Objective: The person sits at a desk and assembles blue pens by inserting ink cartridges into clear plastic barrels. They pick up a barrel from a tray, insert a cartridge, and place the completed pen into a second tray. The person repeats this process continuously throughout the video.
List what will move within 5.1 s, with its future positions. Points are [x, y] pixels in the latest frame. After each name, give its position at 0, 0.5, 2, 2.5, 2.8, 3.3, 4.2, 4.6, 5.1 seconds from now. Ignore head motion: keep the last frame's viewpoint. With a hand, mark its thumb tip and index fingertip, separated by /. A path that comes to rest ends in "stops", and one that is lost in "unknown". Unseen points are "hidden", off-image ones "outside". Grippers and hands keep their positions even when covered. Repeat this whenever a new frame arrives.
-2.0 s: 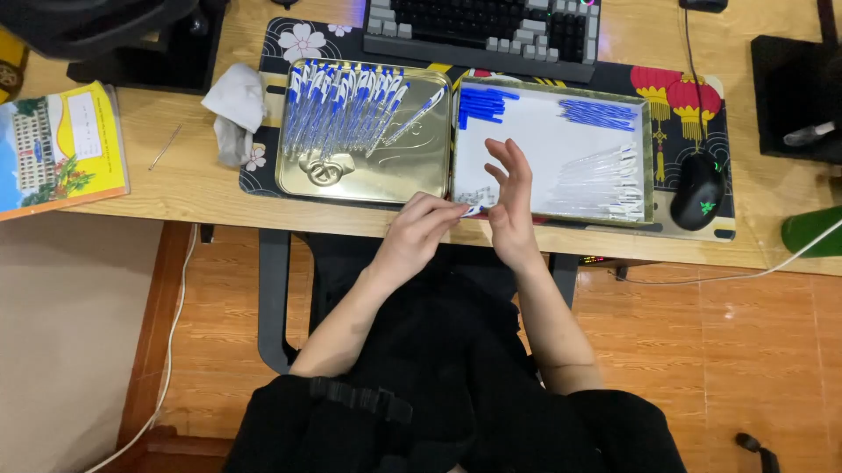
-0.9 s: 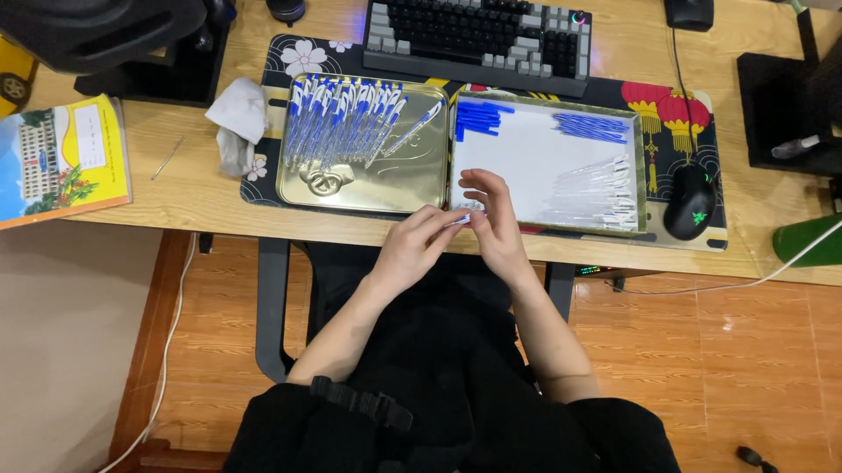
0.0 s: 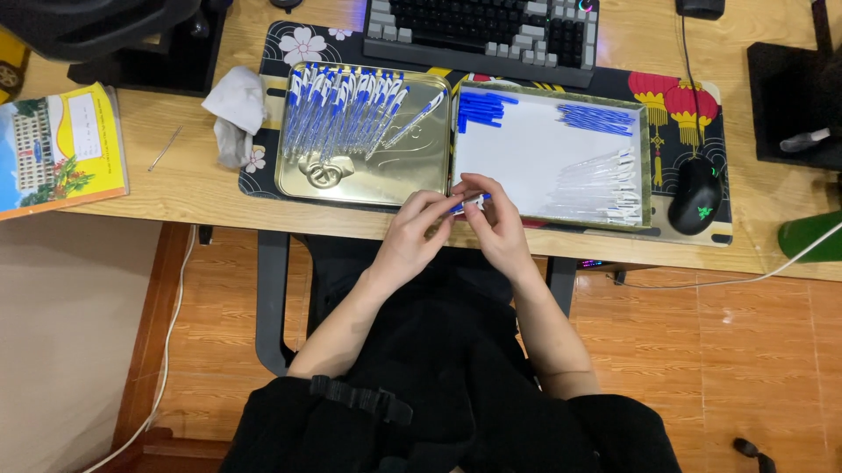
clear pen barrel with white clip: hidden hidden hidden hidden hidden hidden hidden [605, 142] [429, 267]
left hand: [451, 218]/[461, 200] [451, 219]/[461, 194] [458, 221]/[466, 207] [320, 104]/[310, 96] [331, 112]/[326, 101] [350, 147]/[354, 140] [398, 164]/[404, 158] [409, 172]/[418, 168] [439, 198]/[452, 218]
right hand: [468, 203]/[462, 173] [466, 203]/[460, 178] [471, 222]/[477, 159] [543, 163]/[543, 140] [547, 185]/[548, 174] [577, 172]/[575, 165] [575, 150]/[574, 147] [592, 150]/[592, 142] [435, 260]/[419, 257]

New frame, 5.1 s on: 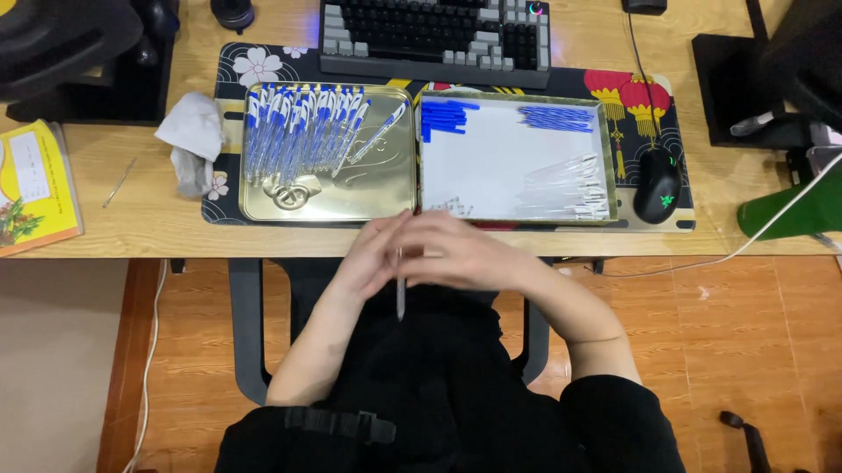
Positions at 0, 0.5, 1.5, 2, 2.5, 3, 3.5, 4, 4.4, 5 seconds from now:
clear pen barrel with white clip: [400, 281] [382, 220] [397, 228] [402, 234] [408, 239] [400, 235] [407, 233] [411, 233] [404, 233] [406, 238]
thin blue ink cartridge: hidden hidden hidden hidden hidden hidden [549, 131] [516, 127] [464, 223] [457, 208]
left hand: [406, 210]/[420, 230] [399, 208]/[417, 212] [421, 222]/[426, 207] [420, 227]/[430, 221] [429, 233]/[437, 226] [418, 233]/[423, 228] [424, 229]/[431, 228] [427, 229]/[435, 223] [423, 229]/[431, 219] [428, 236]/[433, 228]
right hand: [405, 275]/[388, 273] [441, 210]/[444, 199] [433, 221]/[433, 216] [431, 229]/[424, 225] [432, 229]/[426, 225] [563, 135]/[565, 139] [563, 127]/[573, 131] [517, 153]/[512, 137] [457, 223]/[454, 218] [452, 206]/[457, 202]

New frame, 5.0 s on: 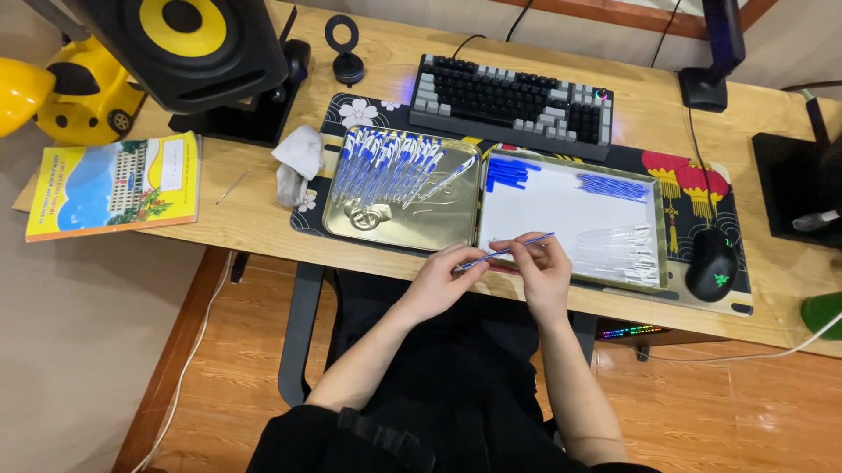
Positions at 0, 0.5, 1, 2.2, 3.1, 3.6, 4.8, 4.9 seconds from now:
blue pen plunger: hidden hidden hidden hidden hidden [506, 218] [502, 254] [503, 255]
right hand: [511, 244]/[517, 241] [521, 238]/[523, 231] [522, 238]/[523, 229] [499, 253]/[500, 245] [514, 189]/[510, 180] [497, 225]/[496, 211] [492, 260]/[493, 246] [487, 262]/[487, 252]

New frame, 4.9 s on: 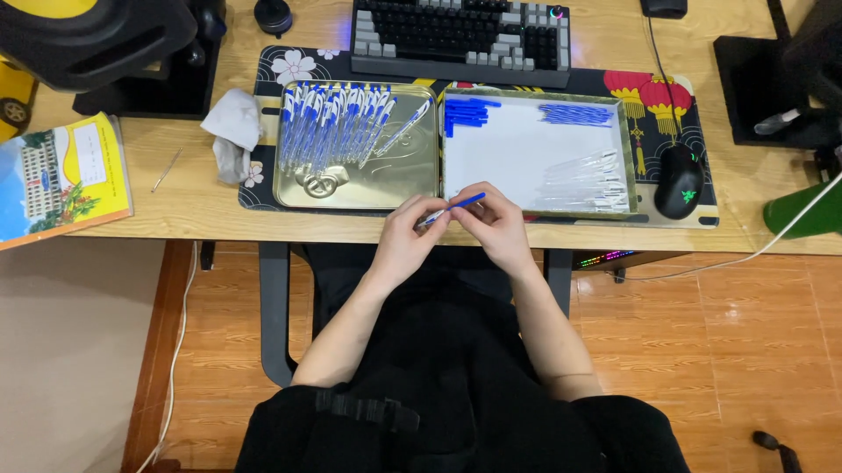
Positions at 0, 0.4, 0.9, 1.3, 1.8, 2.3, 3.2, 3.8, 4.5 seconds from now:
clear pen barrel with white clip: [430, 218] [432, 218] [440, 222] [445, 226] [446, 226] [446, 226] [419, 221] [415, 214] hidden
blue pen plunger: [468, 200] [477, 200] [474, 205] [477, 213] [472, 212] [467, 211] [423, 174] hidden hidden
left hand: [450, 217]/[451, 207] [453, 217]/[455, 206] [458, 224]/[461, 203] [457, 230]/[466, 206] [464, 241]/[474, 229] [459, 230]/[466, 207] [429, 203]/[419, 166] [413, 189]/[398, 166] [412, 121]/[406, 111]
right hand: [453, 209]/[451, 199] [460, 207]/[460, 201] [456, 213]/[458, 207] [463, 225]/[460, 212] [447, 244]/[460, 171] [487, 194]/[483, 165] [489, 196]/[478, 189] [443, 234]/[432, 224] [496, 210]/[485, 198]

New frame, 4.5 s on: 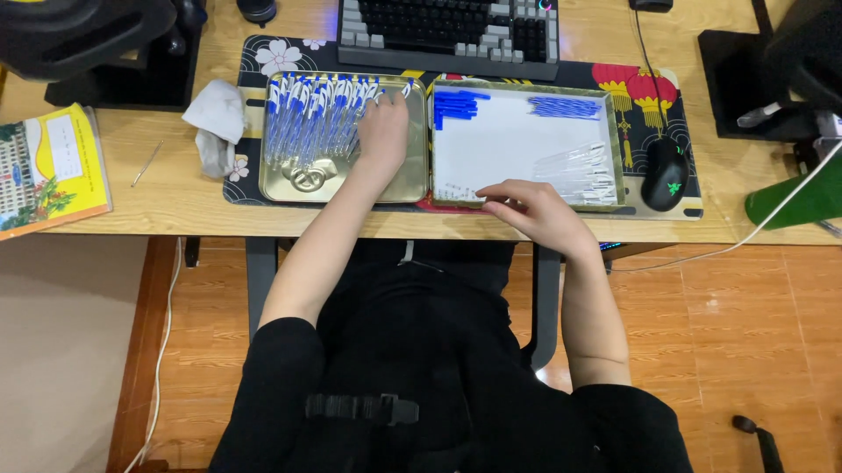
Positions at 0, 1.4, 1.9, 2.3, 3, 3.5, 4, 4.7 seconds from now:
clear pen barrel with white clip: hidden hidden hidden [571, 150] [440, 171] [424, 163] [427, 164] [420, 157]
left hand: [401, 116]/[395, 105] [413, 180]/[411, 195] [413, 183]/[412, 195] [415, 188]/[412, 194] [419, 195]/[424, 182] [411, 188]/[417, 174] [416, 191]/[419, 175] [406, 186]/[416, 158]
right hand: [487, 206]/[476, 194] [566, 112]/[564, 113] [573, 154]/[570, 151] [569, 156]/[570, 151] [474, 134]/[470, 135] [479, 123]/[477, 108] [476, 121]/[473, 108] [498, 129]/[497, 122]

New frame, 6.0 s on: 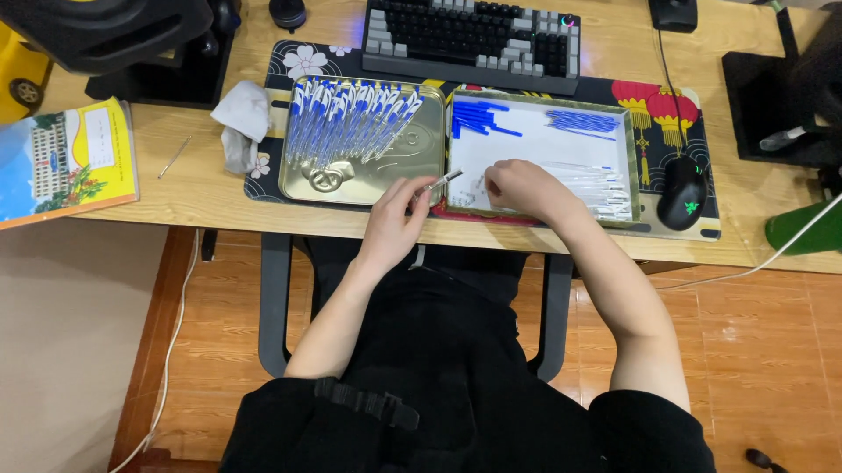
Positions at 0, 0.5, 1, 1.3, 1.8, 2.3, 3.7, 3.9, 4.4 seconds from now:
clear pen barrel with white clip: [437, 184] [438, 185] [441, 200] [442, 199] [440, 195] [435, 198] stops
small metal spring: hidden hidden [481, 187] [471, 193] [467, 191] [468, 192] [471, 192] [465, 195] [466, 199]
left hand: [428, 197]/[435, 182] [427, 197]/[436, 184] [443, 206]/[443, 194] [444, 206]/[442, 195] [440, 202]/[437, 192] [440, 201]/[436, 194] [438, 202]/[437, 193] [438, 204]/[439, 195] [442, 208]/[441, 197]
right hand: [494, 198]/[493, 194] [507, 194]/[499, 183] [488, 190]/[489, 180] [477, 193]/[478, 185] [473, 195]/[474, 188] [475, 192]/[473, 186] [477, 191]/[471, 188] [469, 193]/[465, 191] [468, 200]/[467, 194]

